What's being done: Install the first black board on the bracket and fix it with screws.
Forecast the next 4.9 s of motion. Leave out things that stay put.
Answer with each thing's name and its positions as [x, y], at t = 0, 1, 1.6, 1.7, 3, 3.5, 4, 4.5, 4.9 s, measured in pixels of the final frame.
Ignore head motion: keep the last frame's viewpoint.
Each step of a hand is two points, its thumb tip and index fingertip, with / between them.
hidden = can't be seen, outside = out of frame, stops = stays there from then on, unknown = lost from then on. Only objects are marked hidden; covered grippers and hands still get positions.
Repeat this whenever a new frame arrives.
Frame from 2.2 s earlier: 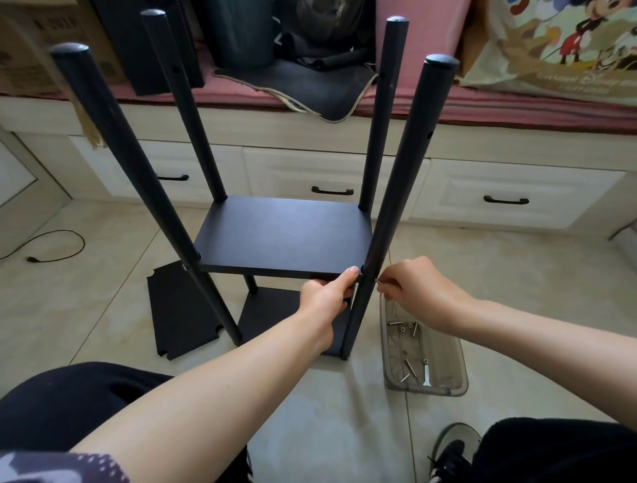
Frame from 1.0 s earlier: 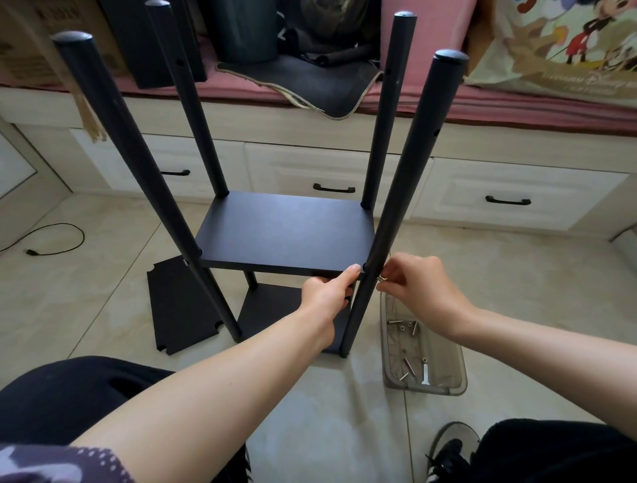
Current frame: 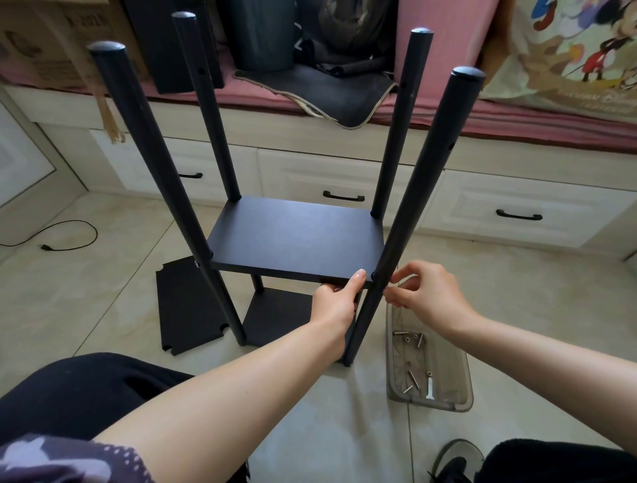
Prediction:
silver screw: [388, 286] [382, 291] [376, 294] stops
left hand: [361, 267]/[359, 280] [355, 269]/[354, 283] [351, 269]/[352, 280] [352, 270]/[352, 279] [354, 275]/[354, 280] [354, 278]/[348, 283] [357, 282]/[352, 285] [352, 288]/[340, 314] [379, 302]/[364, 248]
right hand: [383, 291]/[391, 284] [377, 294]/[368, 263] [373, 296]/[367, 269] [372, 295]/[368, 267] [375, 293]/[370, 279] [370, 294]/[367, 281] [371, 292]/[368, 282] [370, 294]/[370, 254] [382, 286]/[377, 270]

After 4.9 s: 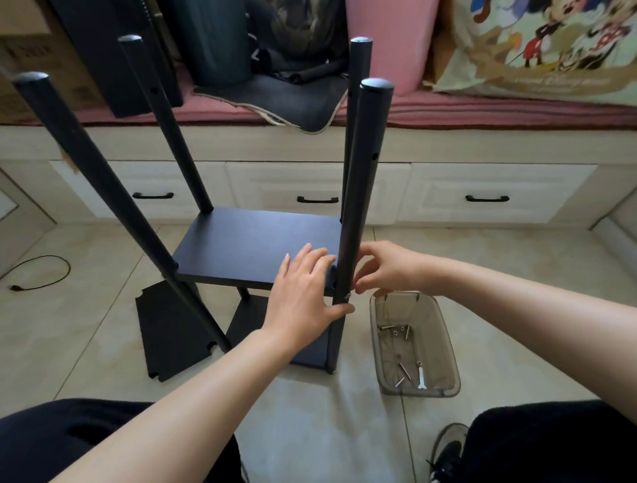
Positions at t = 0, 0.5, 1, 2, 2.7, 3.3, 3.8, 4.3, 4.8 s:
black four-post shelf rack: [261, 247] [258, 245] [259, 247] [281, 243] [277, 246] [258, 246] [223, 234] [139, 235] [123, 236]
left hand: [353, 302]/[334, 251] [349, 288]/[338, 245] [347, 291]/[331, 261] [345, 290]/[335, 259] [346, 287]/[337, 255] [354, 284]/[342, 248] [310, 250]/[297, 210] [203, 227]/[168, 174] [157, 226]/[115, 176]
right hand: [354, 286]/[349, 270] [333, 263]/[331, 275] [390, 286]/[382, 295] [394, 335]/[396, 333] [399, 321]/[399, 323] [350, 290]/[339, 294] [319, 254]/[315, 259] [233, 234]/[236, 240] [205, 228]/[209, 235]

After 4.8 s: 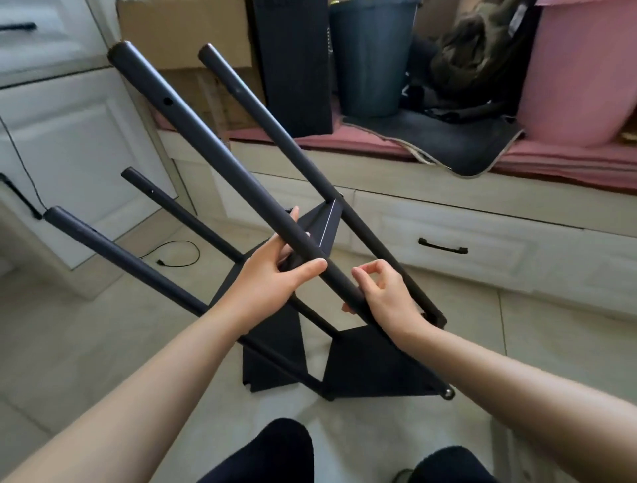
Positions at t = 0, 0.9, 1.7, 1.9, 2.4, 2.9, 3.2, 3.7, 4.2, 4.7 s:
black four-post shelf rack: [284, 259] [280, 318] [270, 353] [269, 358] [270, 355] [265, 365] stops
small silver nut: hidden hidden hidden hidden hidden hidden [271, 383] [267, 398] [267, 399] hidden
left hand: [325, 262]/[292, 201] [281, 332]/[250, 298] [266, 384]/[258, 355] [267, 385]/[262, 380] [268, 386]/[267, 315] [259, 420]/[271, 359] stops
right hand: [354, 267]/[355, 273] [329, 296]/[335, 296] [316, 336]/[324, 338] [316, 340]/[323, 342] [316, 344]/[323, 347] [300, 387]/[308, 393] [274, 382]/[269, 383] [262, 391]/[263, 393] [264, 397]/[271, 401] [261, 395]/[269, 404]

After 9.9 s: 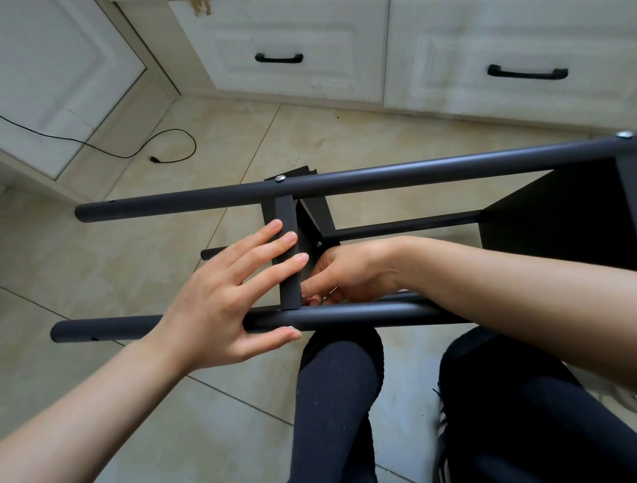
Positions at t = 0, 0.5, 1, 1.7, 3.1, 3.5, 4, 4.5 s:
black four-post shelf rack: [297, 257] [298, 249] [303, 241] [309, 238] [324, 182] [366, 133] [379, 149] [423, 140]
left hand: [301, 322]/[301, 253] [303, 322]/[299, 252] [304, 323]/[297, 251] [228, 332]/[235, 327] [225, 125]/[206, 103] outside unknown
right hand: [295, 298]/[315, 305] [302, 295]/[304, 306] [328, 299]/[321, 298] [344, 311]/[322, 289] [423, 188]/[393, 164] [604, 161]/[578, 125] outside outside

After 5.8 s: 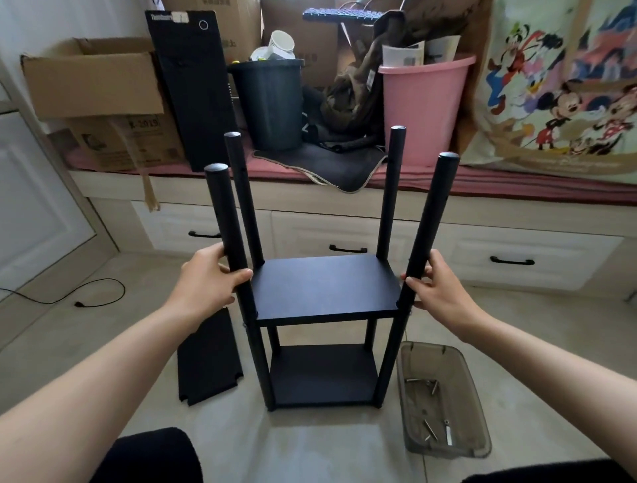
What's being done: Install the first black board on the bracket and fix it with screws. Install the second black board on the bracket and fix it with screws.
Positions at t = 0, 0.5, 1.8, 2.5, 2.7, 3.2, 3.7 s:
black four-post shelf rack: [324, 289] [334, 290] [367, 294] stops
black board with notched corners: [209, 357] [209, 357] [209, 357] [207, 354] [209, 351] [188, 341] [145, 301]
left hand: [250, 268]/[249, 252] [260, 276]/[257, 264] [176, 388]/[171, 384] [195, 377]/[174, 380] [184, 373]/[174, 383] [165, 354]/[164, 358] [78, 317]/[96, 330]
right hand: [407, 276]/[407, 263] [419, 295]/[417, 295] [228, 381]/[232, 380] [221, 391]/[229, 390] [220, 378]/[231, 380] [198, 355]/[203, 356] [160, 316]/[165, 316]

